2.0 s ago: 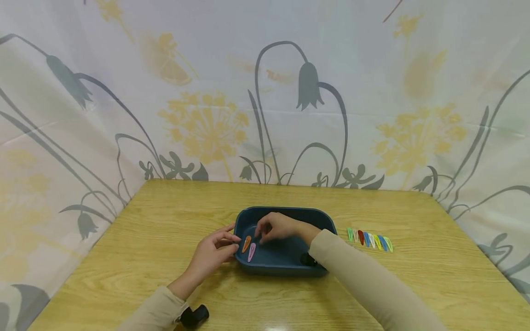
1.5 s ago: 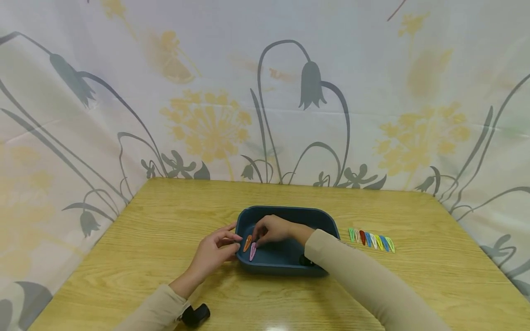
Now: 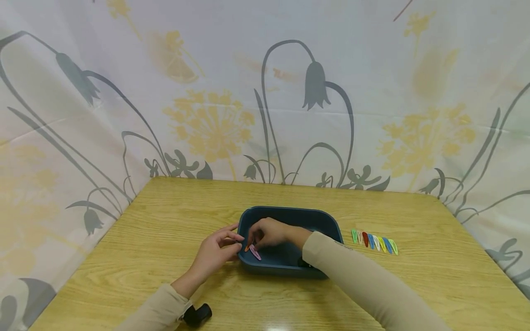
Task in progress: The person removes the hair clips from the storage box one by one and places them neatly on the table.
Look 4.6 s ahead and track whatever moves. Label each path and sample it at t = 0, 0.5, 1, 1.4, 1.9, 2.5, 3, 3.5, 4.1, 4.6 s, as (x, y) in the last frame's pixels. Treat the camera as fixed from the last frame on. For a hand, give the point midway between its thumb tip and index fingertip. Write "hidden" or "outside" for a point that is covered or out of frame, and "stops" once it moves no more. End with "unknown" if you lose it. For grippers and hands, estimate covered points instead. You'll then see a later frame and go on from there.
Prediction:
pink hair clip: (255, 253) (263, 249) (277, 241) (276, 241) (277, 231) (281, 215) (304, 210) (327, 211) (359, 215) (383, 220)
right hand: (253, 247) (261, 245) (278, 237) (276, 239) (276, 229) (281, 214) (303, 210) (326, 210) (358, 212) (382, 218)

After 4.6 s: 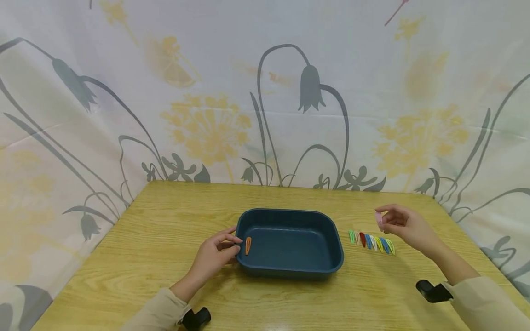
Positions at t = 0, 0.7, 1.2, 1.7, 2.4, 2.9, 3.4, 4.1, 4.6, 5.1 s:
pink hair clip: (379, 220) (396, 236) (399, 244) stops
right hand: (378, 218) (395, 231) (397, 239) (399, 242) (397, 242) (393, 228) (373, 214) (343, 207) (322, 204) (298, 207)

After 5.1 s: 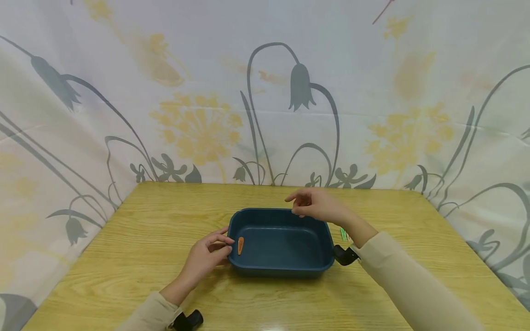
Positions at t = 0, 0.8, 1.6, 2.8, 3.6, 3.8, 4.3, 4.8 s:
orange hair clip: (240, 246) (240, 246) (242, 241) (241, 241) (242, 245) (243, 245) (242, 245) (250, 239)
right hand: (290, 206) (254, 225) (246, 235) (244, 235) (247, 239) (249, 239) (244, 245) (250, 237)

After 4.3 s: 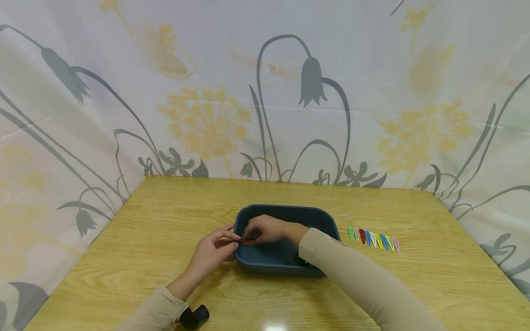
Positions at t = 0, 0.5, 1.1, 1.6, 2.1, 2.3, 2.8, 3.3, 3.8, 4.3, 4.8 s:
orange hair clip: (248, 242) (256, 236) (264, 220) (277, 210) (297, 202) (306, 200) (331, 203) (359, 211) (381, 225) (399, 235) hidden
right hand: (250, 242) (257, 234) (265, 218) (278, 208) (299, 201) (307, 199) (332, 201) (359, 209) (382, 223) (399, 232) unknown

